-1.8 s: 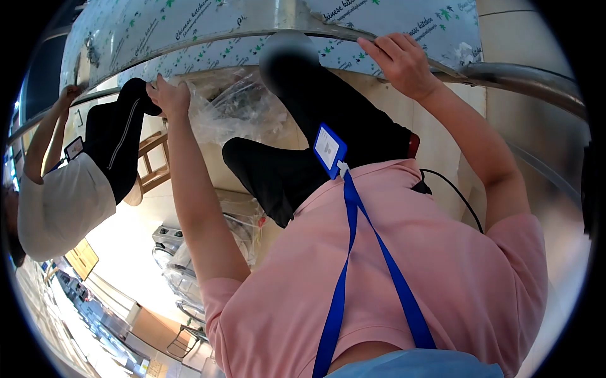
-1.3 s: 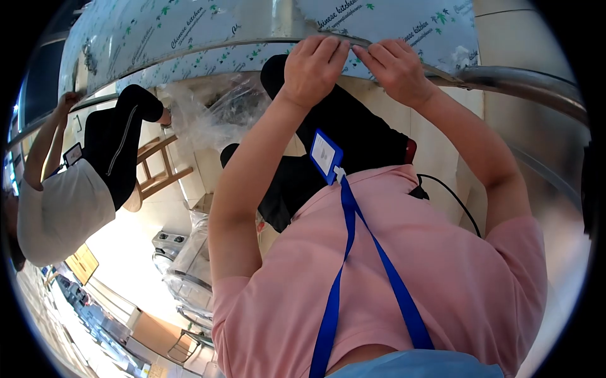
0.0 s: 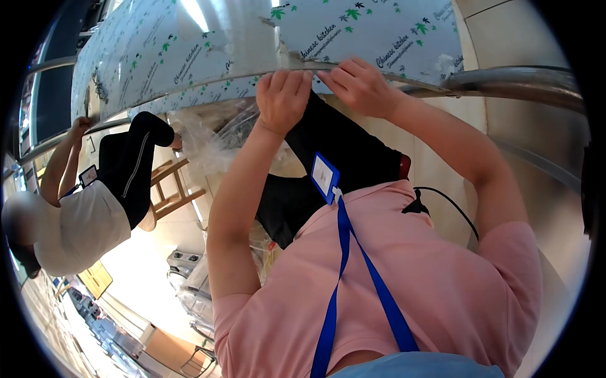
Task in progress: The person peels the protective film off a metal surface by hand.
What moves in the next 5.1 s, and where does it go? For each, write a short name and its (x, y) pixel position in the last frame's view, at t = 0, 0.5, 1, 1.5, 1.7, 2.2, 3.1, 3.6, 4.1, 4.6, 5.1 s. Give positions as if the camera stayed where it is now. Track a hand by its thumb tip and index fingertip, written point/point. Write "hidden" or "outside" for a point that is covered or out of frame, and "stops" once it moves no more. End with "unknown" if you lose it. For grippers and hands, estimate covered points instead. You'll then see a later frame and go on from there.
thin metal scraper blade: (318, 66) (332, 68) (327, 67) (328, 66) (328, 65) (253, 28) (239, 39) stops
left hand: (304, 81)/(308, 71) (318, 79)/(322, 69) (306, 72)/(309, 63) (305, 70)/(308, 64) (303, 70)/(309, 64) (234, 44)/(233, 39) (320, 61)/(325, 59) (322, 45)/(323, 43) (308, 59)/(313, 55) (312, 45)/(312, 44) (300, 57)/(301, 54)
right hand: (329, 80)/(323, 73) (346, 83)/(341, 75) (351, 79)/(347, 70) (348, 80)/(344, 73) (349, 80)/(345, 72) (346, 61)/(350, 57) (342, 62)/(348, 61) (342, 52)/(347, 54) (329, 60)/(336, 59) (327, 55)/(335, 53) (318, 56)/(326, 55)

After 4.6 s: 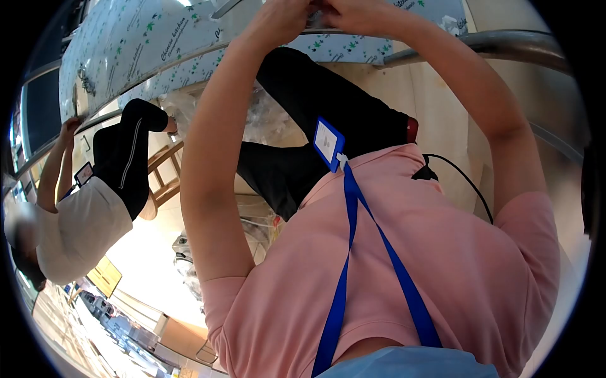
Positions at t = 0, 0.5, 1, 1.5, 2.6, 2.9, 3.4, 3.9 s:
left hand: (308, 6)/(307, 5) (295, 18)/(296, 15) (289, 11)/(290, 9) (285, 11)/(284, 8) (282, 9)/(283, 7) (290, 6)/(289, 6) (271, 3)/(272, 1) (289, 9)/(286, 8)
right hand: (324, 15)/(332, 13) (315, 16)/(323, 16) (306, 11)/(309, 9) (294, 10)/(302, 9) (297, 9)/(303, 9) (299, 8)/(304, 4) (293, 9)/(300, 8) (298, 5)/(306, 4)

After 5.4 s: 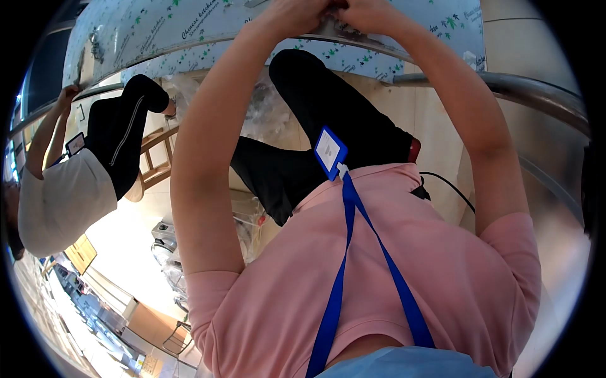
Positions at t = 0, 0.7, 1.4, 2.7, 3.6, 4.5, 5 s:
small scrap of protective film: hidden hidden hidden (162, 107) (169, 92) hidden hidden
left hand: (319, 12)/(321, 10) (320, 6)/(321, 7) outside (161, 104)/(157, 99) (173, 90)/(169, 86) outside (237, 25)/(236, 12)
right hand: (336, 14)/(339, 14) (330, 12)/(337, 10) (325, 4)/outside (155, 105)/(160, 99) (285, 16)/outside outside (272, 5)/(269, 2)

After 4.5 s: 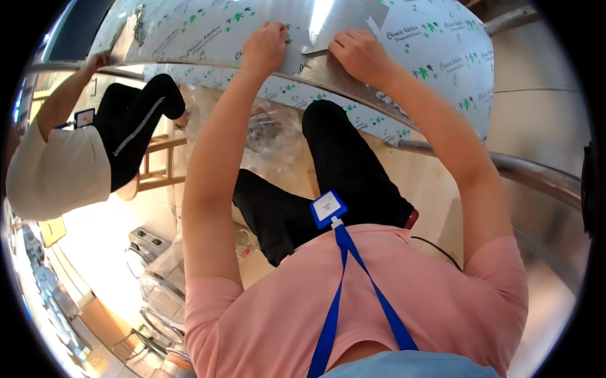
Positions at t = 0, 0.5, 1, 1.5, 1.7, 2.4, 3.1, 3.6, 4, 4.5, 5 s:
thin metal scraper blade: (320, 50) (309, 53) (306, 53) (306, 51) (306, 50) (306, 46) (307, 39) (307, 37) (307, 36) (308, 43) (298, 36)
left hand: (285, 32)/(282, 30) (292, 66)/(296, 53) (295, 69)/(296, 60) (300, 67)/(296, 67) (300, 68)/(298, 67) (303, 64)/(301, 66) (302, 58)/(301, 57) (300, 53)/(298, 53) (299, 53)/(298, 54) (302, 62)/(301, 62) (304, 58)/(302, 56)
right hand: (338, 52)/(337, 50) (330, 58)/(328, 55) (323, 62)/(324, 60) (324, 57)/(322, 53) (323, 56)/(322, 53) (324, 52)/(321, 47) (321, 46)/(322, 43) (320, 44)/(323, 42) (318, 41)/(321, 39) (326, 43)/(325, 41) (319, 41)/(316, 37)

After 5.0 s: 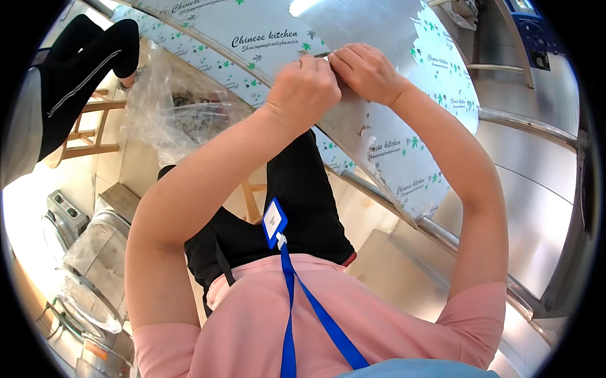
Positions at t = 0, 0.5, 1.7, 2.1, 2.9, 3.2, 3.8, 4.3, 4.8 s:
thin metal scraper blade: (324, 56) (325, 53) (304, 111) (303, 105) (302, 105) (303, 102) (297, 102) (304, 109) (304, 110)
left hand: (313, 82)/(313, 78) (320, 78)/(318, 75) (283, 126)/(293, 113) (279, 120)/(289, 107) (276, 120)/(286, 108) (281, 120)/(287, 111) (281, 122)/(282, 114) (288, 133)/(288, 127) (286, 133)/(288, 127)
right hand: (339, 69)/(339, 64) (340, 65)/(334, 55) (322, 122)/(318, 114) (321, 118)/(319, 111) (319, 118)/(319, 113) (320, 112)/(320, 107) (316, 107)/(314, 101) (321, 113)/(321, 107) (322, 114)/(320, 107)

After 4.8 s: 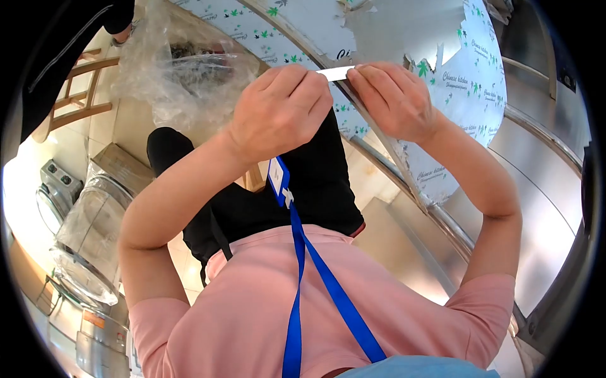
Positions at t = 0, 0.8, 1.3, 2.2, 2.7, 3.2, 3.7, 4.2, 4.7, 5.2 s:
thin metal scraper blade: (336, 73) (353, 65) (354, 59) (333, 70) (322, 64) (315, 52) (336, 65) (338, 57) (413, 26) (407, 45)
left hand: (310, 100)/(314, 92) (324, 91)/(326, 81) (328, 90)/(329, 83) (297, 86)/(310, 71) (288, 78)/(301, 62) (282, 63)/(294, 51) (304, 84)/(314, 72) (306, 78)/(321, 64) (353, 13)/outside outside
right hand: (357, 82)/(357, 73) (375, 83)/(371, 67) (377, 73)/(368, 56) (358, 84)/(355, 74) (346, 81)/(345, 71) (341, 75)/(341, 65) (358, 78)/(360, 70) (356, 72)/(357, 60) (418, 49)/(415, 45) (426, 53)/(427, 49)

